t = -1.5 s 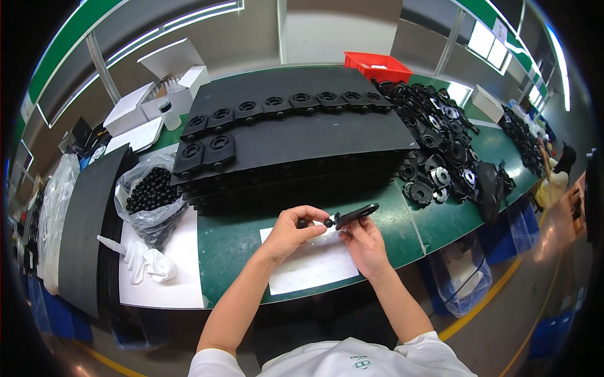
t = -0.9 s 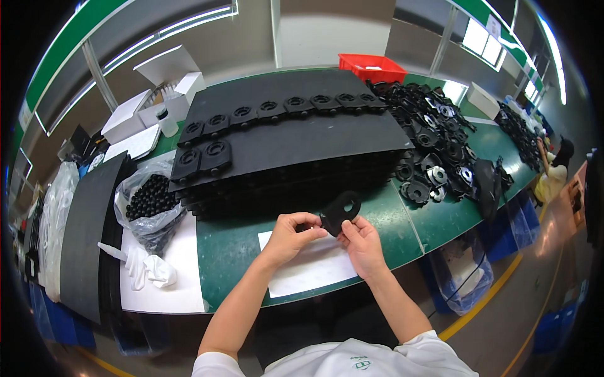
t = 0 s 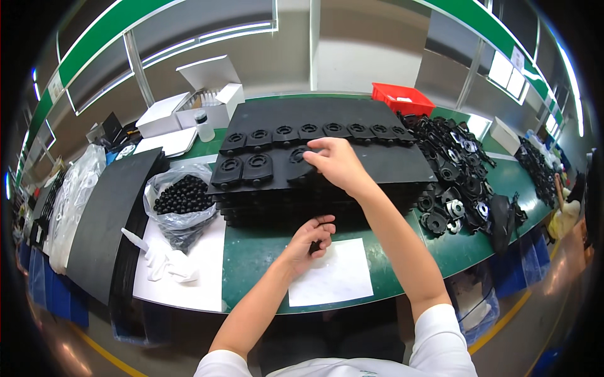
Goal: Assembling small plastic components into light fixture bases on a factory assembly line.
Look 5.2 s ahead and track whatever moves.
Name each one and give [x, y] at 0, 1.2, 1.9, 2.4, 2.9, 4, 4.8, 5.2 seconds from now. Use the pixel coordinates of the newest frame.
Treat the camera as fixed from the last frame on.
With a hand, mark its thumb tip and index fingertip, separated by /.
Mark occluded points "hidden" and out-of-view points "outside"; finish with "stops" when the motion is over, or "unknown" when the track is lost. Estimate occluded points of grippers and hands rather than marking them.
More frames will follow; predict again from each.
black plastic fixture base: [301, 163] [289, 162] stops
black plastic fixture base: [434, 222] [441, 225] [342, 257] [343, 259] [358, 249] [364, 241] [330, 160] [319, 160]
small black round cap: hidden [328, 219] [329, 218] [330, 219] [336, 224] [346, 248] [331, 199] [323, 174]
left hand: [329, 229]/[332, 220] [321, 219]/[327, 212] [324, 220]/[329, 212] [324, 220]/[331, 213] [332, 228]/[335, 218] [349, 256]/[336, 255] [324, 230]/[329, 219] [326, 225]/[330, 218]
right hand: [308, 156]/[311, 147] [450, 233]/[452, 227] [351, 263]/[349, 254] [350, 264]/[350, 256] [362, 255]/[360, 248] [369, 248]/[365, 240] [338, 151]/[341, 147] [377, 155]/[379, 145]

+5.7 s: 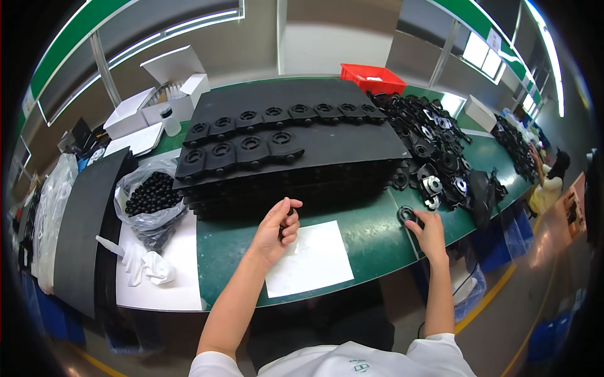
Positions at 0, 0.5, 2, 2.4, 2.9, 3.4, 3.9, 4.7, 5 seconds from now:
black plastic fixture base: [408, 217] [364, 232] [351, 225] [351, 221] [349, 224] [336, 208] [318, 140] stops
black plastic fixture base: hidden hidden [400, 180] [400, 180] [400, 180] [400, 180] [403, 182] [407, 186] [389, 223]
small black round cap: [291, 211] [292, 207] [310, 214] [323, 225] [325, 229] [315, 220] [319, 195] [324, 156] [324, 156]
left hand: [286, 199]/[298, 207] [287, 201]/[295, 204] [309, 217]/[310, 215] [321, 231]/[321, 222] [322, 236]/[320, 228] [319, 231]/[314, 222] [291, 212]/[297, 203] [292, 201]/[302, 209] [297, 206]/[301, 200]
right hand: [409, 224]/[419, 210] [375, 235]/[375, 225] [350, 230]/[347, 222] [350, 228]/[347, 222] [349, 229]/[345, 223] [343, 217]/[338, 212] [328, 130]/[329, 124] [406, 204]/[404, 193] [389, 233]/[384, 228]

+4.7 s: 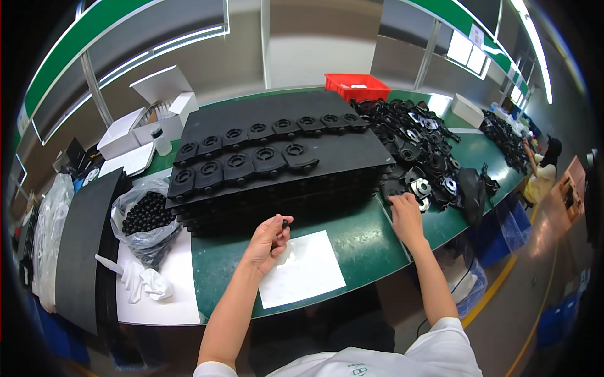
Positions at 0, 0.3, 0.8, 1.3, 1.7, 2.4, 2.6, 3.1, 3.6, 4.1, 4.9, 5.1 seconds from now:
black plastic fixture base: [392, 190] [375, 229] [373, 255] [302, 252] [306, 253] [335, 231] [337, 231] [334, 232] [327, 233] [328, 150] stops
black fixture base with shiny inside: [421, 188] [421, 188] [421, 188] [421, 188] [421, 188] [421, 188] [421, 188] [421, 188] [421, 188] [421, 188] [406, 200] [389, 218]
small black round cap: [285, 223] [288, 223] [293, 223] [288, 218] [286, 217] [303, 230] [308, 236] [313, 239] [307, 242] [318, 213] [336, 164] [336, 164]
small black round cap: hidden hidden hidden hidden hidden hidden hidden hidden hidden [282, 240] [288, 220] [288, 220]
left hand: [279, 214]/[290, 221] [284, 219]/[288, 212] [291, 228]/[294, 216] [285, 221]/[290, 212] [284, 219]/[290, 210] [302, 235]/[303, 223] [307, 239]/[311, 231] [308, 244]/[313, 236] [315, 259]/[311, 239] [284, 237]/[285, 219] [282, 220]/[287, 214] [284, 223]/[286, 213]
right hand: [394, 208]/[390, 198] [378, 238]/[373, 234] [388, 247]/[382, 239] [312, 258]/[312, 251] [316, 259]/[316, 252] [333, 238]/[330, 231] [335, 237]/[331, 231] [333, 238]/[330, 232] [328, 242]/[326, 233] [335, 141]/[335, 136] [405, 209]/[411, 210] [387, 230]/[403, 231]

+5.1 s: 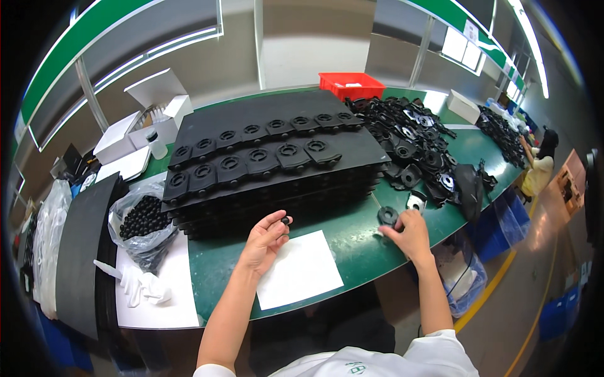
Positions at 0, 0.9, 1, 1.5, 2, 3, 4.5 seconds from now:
black fixture base with shiny inside: [388, 217] [305, 252] [303, 254] [303, 260] [337, 231] [324, 230] [347, 148]
black fixture base with shiny inside: [416, 202] [416, 202] [416, 202] [416, 202] [416, 202] [416, 202] [399, 220]
small black round cap: [286, 221] [290, 220] [289, 218] [288, 217] [304, 232] [305, 241] [356, 159]
left hand: [281, 223]/[283, 213] [284, 225]/[285, 214] [283, 223]/[285, 213] [282, 223]/[284, 211] [302, 239]/[299, 226] [311, 253]/[306, 244] [143, 206]/[136, 199]
right hand: [386, 229]/[402, 229] [315, 257]/[313, 252] [313, 258]/[312, 252] [313, 261]/[312, 254] [335, 235]/[330, 231] [331, 237]/[325, 232] [392, 231]/[402, 220]

